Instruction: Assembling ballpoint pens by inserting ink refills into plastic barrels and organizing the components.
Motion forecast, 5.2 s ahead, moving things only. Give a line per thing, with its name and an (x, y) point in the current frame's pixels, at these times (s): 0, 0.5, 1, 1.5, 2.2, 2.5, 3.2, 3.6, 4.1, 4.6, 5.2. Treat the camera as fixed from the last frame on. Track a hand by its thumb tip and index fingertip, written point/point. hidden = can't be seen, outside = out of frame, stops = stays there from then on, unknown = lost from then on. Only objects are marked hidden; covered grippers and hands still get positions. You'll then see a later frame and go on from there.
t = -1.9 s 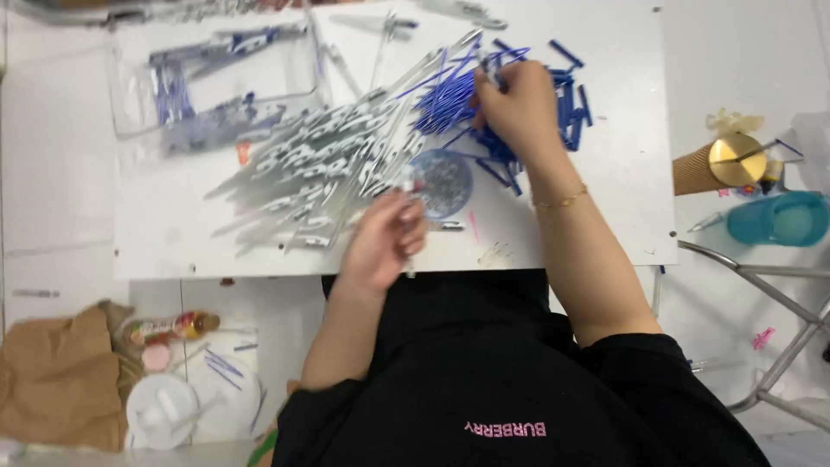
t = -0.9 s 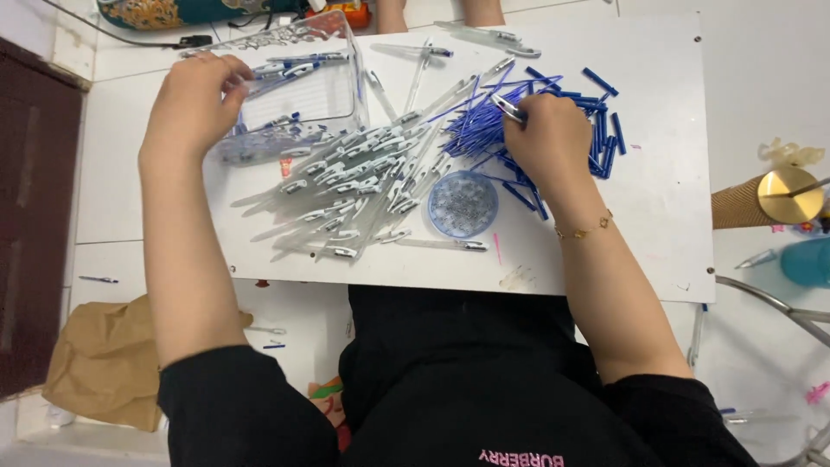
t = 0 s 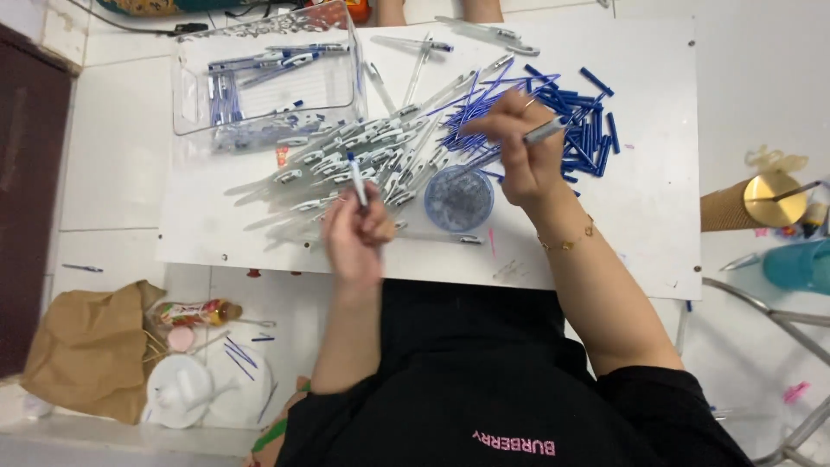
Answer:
clear pen with white clip and blue end: (516, 144) (453, 183) (444, 197) (445, 212) (498, 135) (499, 133) (461, 170) (455, 185) (444, 209) (445, 210) (484, 147)
clear pen barrel with white clip: (359, 189) (387, 182) (379, 186) (379, 171) (454, 195) (416, 211) (408, 215) (393, 187) (386, 184) (396, 177) (427, 193)
dark blue pen plunger: (350, 157) (380, 146) (372, 151) (381, 142) (467, 167) (416, 159) (401, 158) (386, 150) (380, 144) (401, 142) (434, 151)
left hand: (352, 191)/(372, 188) (378, 182)/(389, 178) (365, 177)/(381, 178) (373, 180)/(382, 168) (442, 195)/(463, 207) (411, 194)/(419, 199) (398, 194)/(412, 201) (389, 191)/(401, 200) (390, 193)/(402, 188) (401, 192)/(393, 181) (434, 201)/(444, 207)
right hand: (513, 137)/(459, 132) (424, 186)/(419, 182) (415, 198)/(411, 197) (409, 207)/(405, 202) (448, 139)/(486, 174) (541, 76)/(472, 126) (423, 172)/(430, 179) (415, 182)/(416, 184) (402, 192)/(402, 195) (413, 197)/(417, 193) (460, 125)/(446, 157)

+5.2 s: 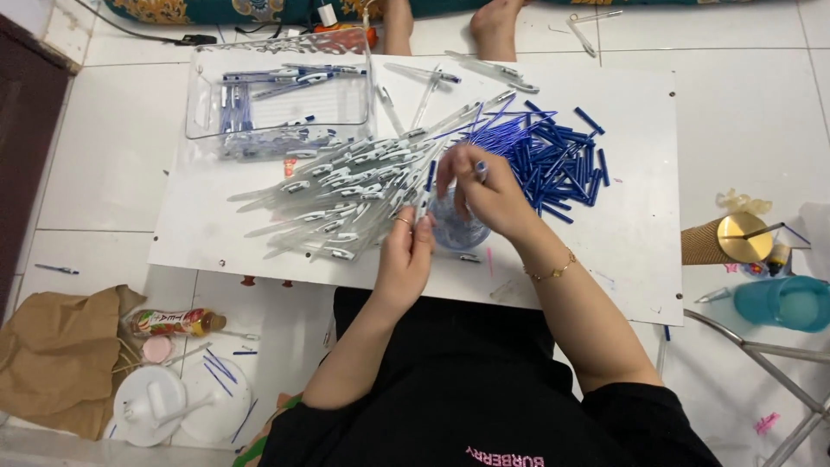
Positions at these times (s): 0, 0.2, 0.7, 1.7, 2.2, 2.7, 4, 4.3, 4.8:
clear pen with white clip and blue end: (479, 173) (461, 181) (483, 172) (451, 214) (437, 260) (454, 222) (514, 152) (528, 139) (505, 132)
clear pen barrel with white clip: (421, 213) (438, 220) (434, 222) (388, 213) (381, 209) (382, 208) (399, 213) (414, 224) (480, 166)
dark blue pen plunger: (431, 175) (435, 178) (447, 185) (392, 179) (381, 172) (386, 171) hidden hidden hidden
left hand: (429, 220)/(436, 227) (443, 225)/(451, 242) (433, 223)/(445, 232) (393, 216)/(403, 201) (383, 220)/(388, 210) (386, 216)/(386, 204) (407, 224)/(413, 218) (420, 232)/(418, 218) (455, 169)/(455, 169)
right hand: (458, 152)/(443, 180) (437, 180)/(452, 206) (455, 153)/(462, 194) (412, 208)/(408, 207) (397, 218)/(394, 215) (415, 204)/(423, 212) (523, 158)/(535, 165) (514, 133)/(545, 163) (482, 139)/(477, 157)

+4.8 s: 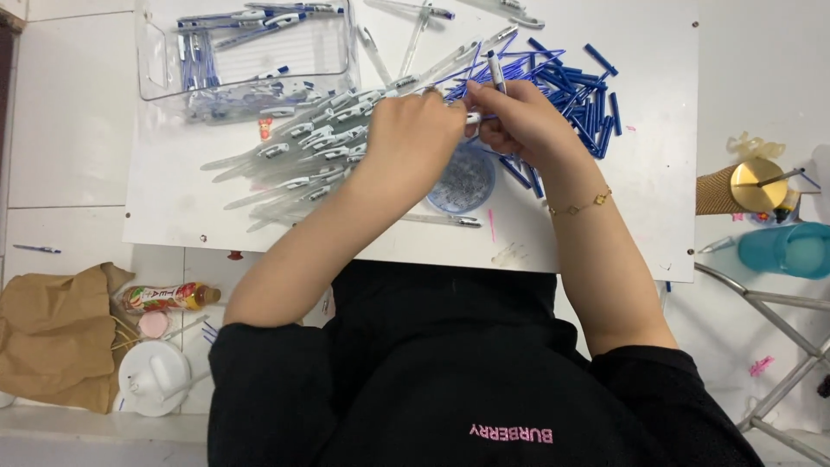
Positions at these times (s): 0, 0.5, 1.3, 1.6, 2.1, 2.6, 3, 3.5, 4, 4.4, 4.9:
clear pen with white clip and blue end: (497, 75) (512, 101) (541, 66) (496, 85) (501, 64) (487, 72) (480, 77) (492, 74) (496, 81) (486, 85) (500, 109)
clear pen barrel with white clip: (469, 118) (433, 202) (399, 202) (324, 182) hidden hidden hidden hidden hidden hidden hidden
clear pen barrel with white clip: hidden hidden hidden hidden hidden hidden hidden hidden hidden (231, 68) (328, 102)
left hand: (442, 123)/(441, 122) (421, 210)/(420, 191) (411, 207)/(394, 183) (319, 191)/(317, 171) (278, 116)/(224, 77) (205, 49)/(194, 33) (203, 68)/(190, 51) (221, 80)/(211, 64) (224, 60)/(205, 46) (227, 66)/(223, 59) (356, 100)/(350, 96)
right hand: (471, 85)/(466, 108) (477, 145)/(488, 135) (487, 84)/(503, 81) (476, 93)/(492, 73) (495, 62)/(502, 54) (481, 69)/(494, 66) (476, 74)/(492, 75) (483, 73)/(480, 50) (500, 85)/(495, 71) (493, 92)/(489, 78) (482, 121)/(467, 95)

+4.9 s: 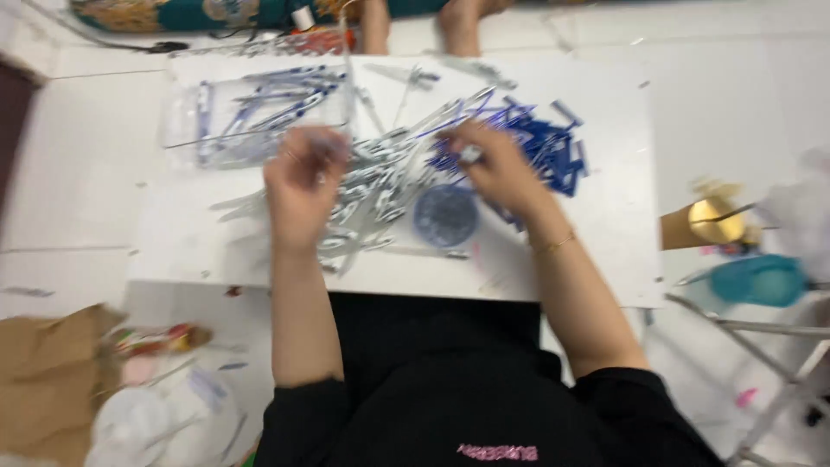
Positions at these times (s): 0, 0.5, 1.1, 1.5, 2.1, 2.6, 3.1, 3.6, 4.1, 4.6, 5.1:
clear pen with white clip and blue end: (469, 154) (434, 187) (443, 198) (481, 154) (455, 191) (447, 199) (447, 218) (470, 159) (497, 143) (458, 175) (442, 195)
clear pen barrel with white clip: (324, 150) (385, 186) (394, 199) (366, 178) (380, 186) (377, 186) (382, 185) (428, 202) (409, 189) (399, 189) (387, 185)
dark blue pen plunger: hidden hidden hidden (359, 140) (379, 147) (377, 150) (383, 149) (399, 148) (415, 147) (400, 147) (387, 142)
left hand: (348, 148)/(342, 145) (390, 190)/(387, 158) (389, 202)/(397, 206) (359, 190)/(382, 201) (364, 193)/(385, 215) (364, 197)/(385, 216) (378, 201)/(396, 214) (423, 211)/(433, 230) (404, 203)/(415, 213) (389, 196)/(400, 210) (387, 198)/(398, 209)
right hand: (455, 165)/(441, 144) (443, 180)/(416, 170) (437, 184)/(426, 163) (489, 124)/(431, 143) (416, 195)/(413, 186) (405, 198)/(405, 192) (402, 204)/(406, 204) (431, 160)/(445, 182) (519, 108)/(447, 140) (421, 175)/(419, 170) (404, 184)/(406, 179)

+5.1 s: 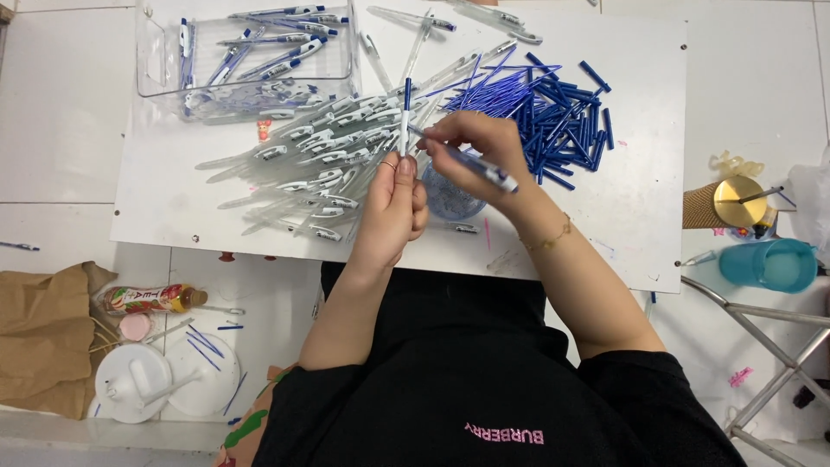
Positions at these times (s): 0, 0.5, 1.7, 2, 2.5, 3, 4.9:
clear pen with white clip and blue end: (467, 160) (536, 128) (485, 110) (490, 111) (493, 110) (526, 87) (530, 82)
clear pen barrel with white clip: (403, 144) (413, 147) (451, 186) (450, 191) (438, 212) (446, 230) hidden
thin blue ink refill: hidden hidden hidden (448, 204) (451, 180) (481, 148) hidden
left hand: (403, 159)/(414, 173) (410, 169)/(425, 180) (446, 184)/(460, 192) (446, 186)/(462, 195) (438, 191)/(457, 198) (447, 220)/(461, 226) (303, 167)/(255, 112)
right hand: (425, 144)/(428, 139) (511, 95)/(493, 120) (461, 103)/(463, 156) (453, 131)/(454, 157) (460, 134)/(464, 152) (488, 99)/(490, 115) (521, 73)/(526, 95)

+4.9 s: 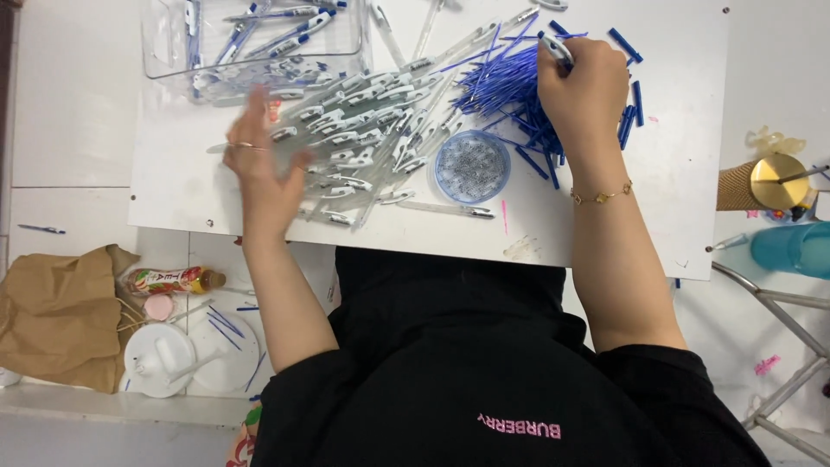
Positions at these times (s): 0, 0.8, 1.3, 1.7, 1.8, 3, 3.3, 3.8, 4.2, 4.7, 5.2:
clear pen with white clip and blue end: (558, 53) (580, 41) (586, 47) (581, 52) (574, 51) (567, 60) (570, 60) (545, 93) (502, 143) (496, 149) (477, 167)
clear pen with white clip and blue end: hidden hidden hidden hidden hidden hidden (253, 31) (403, 148) (406, 153) (411, 155) (398, 149)
left hand: (316, 149)/(264, 91) (238, 22)/(207, 25) (320, 242)/(310, 223) (335, 229)/(329, 216) (335, 227)/(328, 214) (250, 14)/outside (247, 40)/(237, 31) (385, 118)/(405, 129) (406, 160)/(413, 140) (409, 165)/(423, 151) (394, 160)/(411, 155)
right hand: (548, 43)/(552, 67) (568, 19)/(560, 59) (573, 35)/(559, 22) (570, 37)/(570, 32) (569, 41)/(564, 39) (564, 26)/(567, 65) (571, 22)/(573, 66) (576, 66)/(504, 107) (466, 157)/(461, 144) (459, 162)/(455, 149) (438, 166)/(441, 165)

